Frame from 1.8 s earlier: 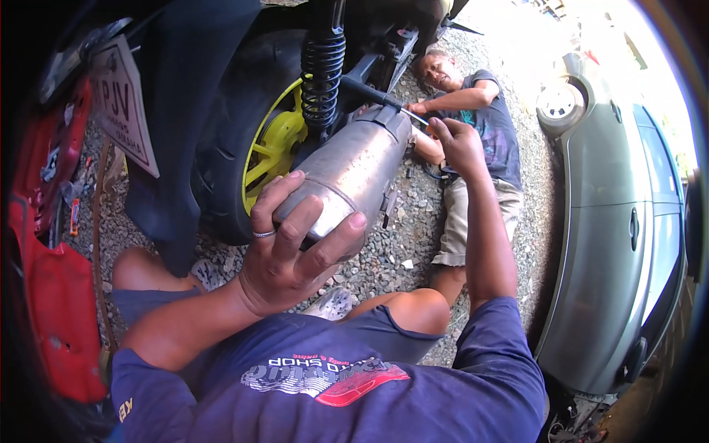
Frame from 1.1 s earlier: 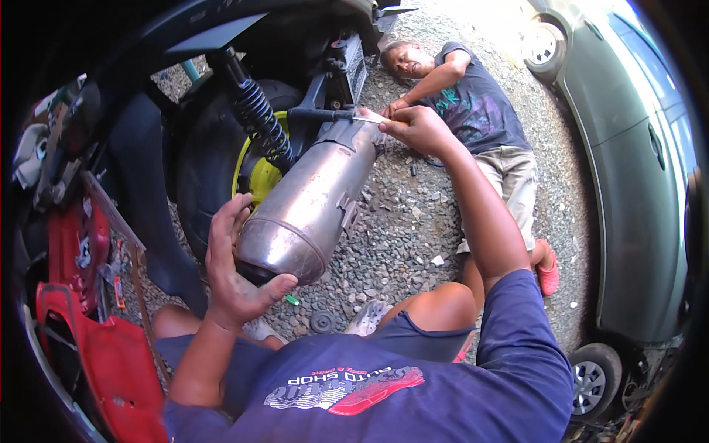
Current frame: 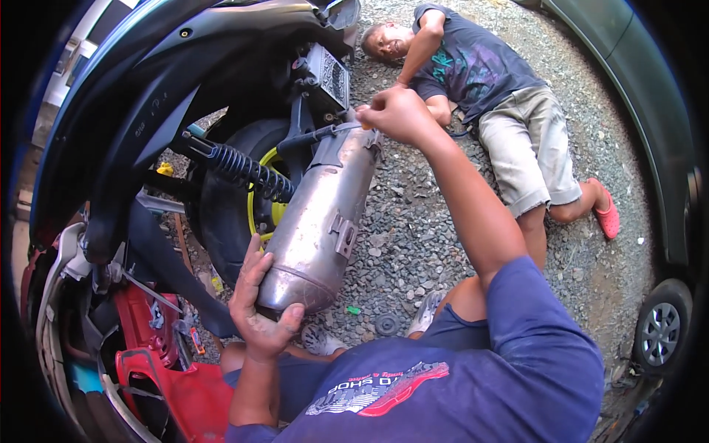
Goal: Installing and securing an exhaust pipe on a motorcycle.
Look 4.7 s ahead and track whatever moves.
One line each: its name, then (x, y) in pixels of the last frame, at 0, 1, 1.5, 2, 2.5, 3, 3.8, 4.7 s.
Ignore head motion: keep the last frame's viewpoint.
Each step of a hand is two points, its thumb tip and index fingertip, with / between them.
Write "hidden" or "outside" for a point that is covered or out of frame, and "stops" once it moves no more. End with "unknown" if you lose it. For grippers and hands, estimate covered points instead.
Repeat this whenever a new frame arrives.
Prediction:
yellow-handled screwdriver: (364, 122) (361, 120) (365, 120) (363, 121) (360, 118) (357, 114) (387, 78) (385, 205)
left hand: (300, 307)/(269, 254) (253, 266)/(239, 207) (259, 300)/(238, 241) (53, 295)/(33, 259) (57, 168)/(42, 154) (312, 306)/(281, 271) (319, 292)/(277, 276) unknown
right hand: (361, 117)/(375, 114) (361, 111)/(368, 109) (366, 110)/(374, 114) (364, 112)/(372, 116) (362, 114)/(366, 111) (367, 116)/(363, 111) (396, 84)/(396, 74) (396, 203)/(393, 198)

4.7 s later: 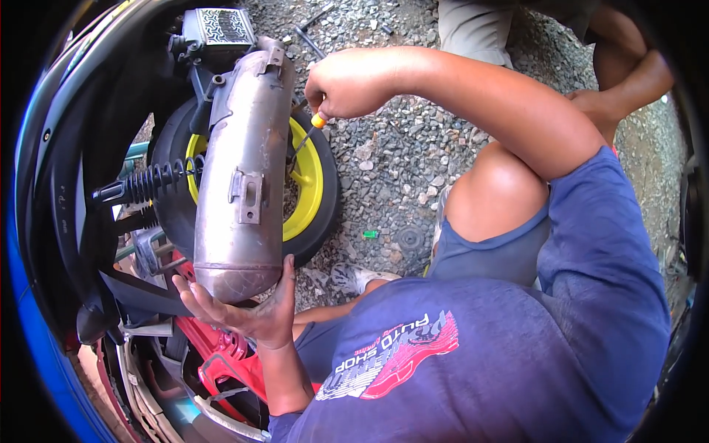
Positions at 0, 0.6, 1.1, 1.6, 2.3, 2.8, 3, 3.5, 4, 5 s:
yellow-handled screwdriver: (316, 124) (321, 162) (314, 158) (316, 171) (324, 163) (324, 165) (314, 172) (305, 158) (341, 140) (295, 166)
right hand: (325, 116)/(324, 110) (346, 168)/(341, 159) (338, 166)/(338, 166) (330, 181)/(333, 168) (329, 173)/(332, 168) (327, 174)/(334, 166) (322, 181)/(330, 173) (322, 165)/(324, 165) (318, 150)/(324, 160) (316, 174)/(325, 181)

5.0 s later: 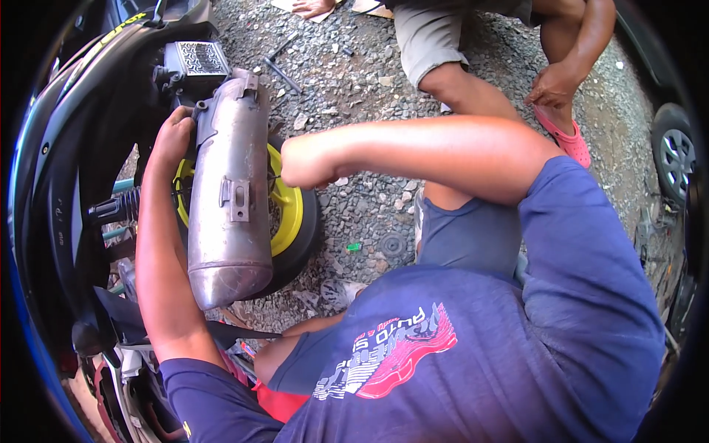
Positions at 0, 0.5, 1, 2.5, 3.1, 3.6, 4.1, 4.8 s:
yellow-handled screwdriver: (278, 177) hidden hidden (282, 178) (279, 179) (276, 180) (297, 188) (298, 191)
left hand: (192, 121)/(201, 115) (189, 125)/(201, 118) (187, 128)/(200, 122) (324, 230)/(315, 199) (263, 197)/(293, 161) (274, 192)/(301, 167) (282, 181)/(296, 176) (282, 180)/(296, 178)
right hand: (297, 182)/(306, 188) (292, 200)/(300, 203) (276, 204)/(279, 199) (289, 180)/(283, 154) (269, 196)/(261, 133) (276, 201)/(282, 154) (339, 123)/(351, 110) (316, 124)/(326, 119)

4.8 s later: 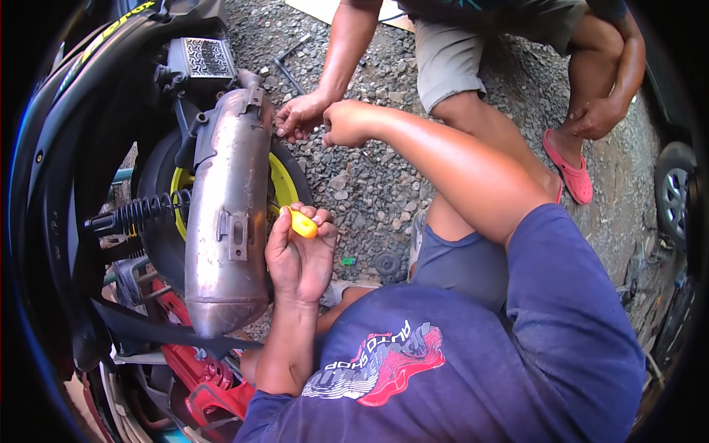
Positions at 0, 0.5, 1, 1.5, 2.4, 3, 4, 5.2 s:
yellow-handled screwdriver: (298, 221) (305, 218) (299, 218) (305, 218) (318, 211) (321, 207) (323, 210) (306, 215)
long metal bolt: hidden hidden hidden hidden (324, 162) (191, 128) (201, 122) (199, 120)
left hand: (283, 208)/(297, 209) (284, 207)/(298, 206) (283, 210)/(296, 208) (291, 209)/(304, 207) (308, 202)/(314, 198) (310, 199)/(316, 195) (310, 200)/(318, 196) (293, 207)/(304, 205)
right hand: (320, 141)/(331, 135) (291, 135)/(300, 144) (339, 155)/(341, 147) (356, 154)/(363, 154) (349, 153)/(350, 153) (220, 105)/(221, 98) (238, 93)/(241, 82) (371, 152)/(369, 150)

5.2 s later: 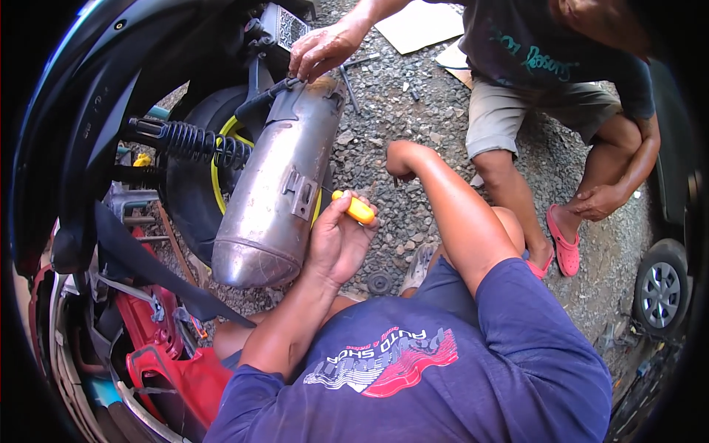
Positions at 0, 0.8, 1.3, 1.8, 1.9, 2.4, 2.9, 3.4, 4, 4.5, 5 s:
yellow-handled screwdriver: (352, 206) (342, 203) (340, 200) (348, 190) (353, 193) (323, 194) (321, 193) (322, 194) (333, 207) (348, 175) (354, 179)
left hand: (343, 195)/(354, 196) (356, 242)/(355, 222) (291, 241)/(240, 171) (290, 245)/(241, 182) (290, 244)/(241, 180) (285, 247)/(240, 181) (282, 251)/(240, 182) (255, 215)/(229, 164) (265, 102)/(277, 85) stops
right hand: (406, 176)/(403, 174) (350, 224)/(340, 193) (346, 222)/(333, 191) (352, 207)/(338, 186) (352, 198)/(337, 184) (326, 216)/(326, 207) (322, 221)/(325, 209) (324, 217)/(322, 208) (334, 213)/(329, 198) (355, 189)/(333, 181) (345, 184)/(335, 187)

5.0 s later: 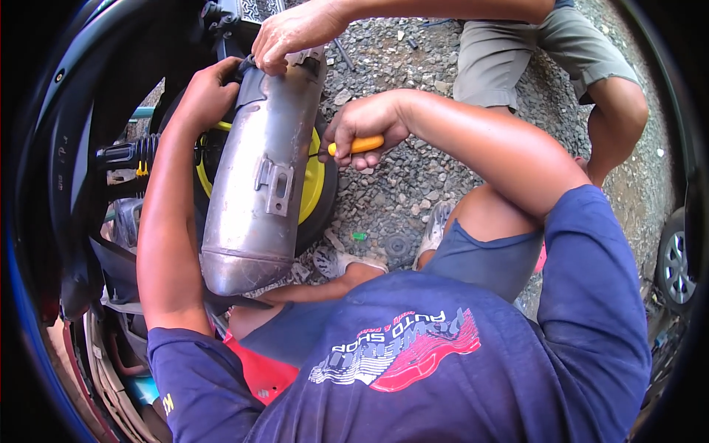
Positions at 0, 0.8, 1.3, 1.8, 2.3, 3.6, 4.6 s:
yellow-handled screwdriver: (346, 147) (318, 161) (366, 132) (333, 148) (323, 164) (360, 155) (310, 163)
right hand: (335, 155)/(327, 159) (322, 172)/(335, 180) (346, 150)/(347, 156) (346, 157)/(344, 158) (332, 173)/(345, 178) (330, 164)/(334, 172) (321, 191)/(327, 195)

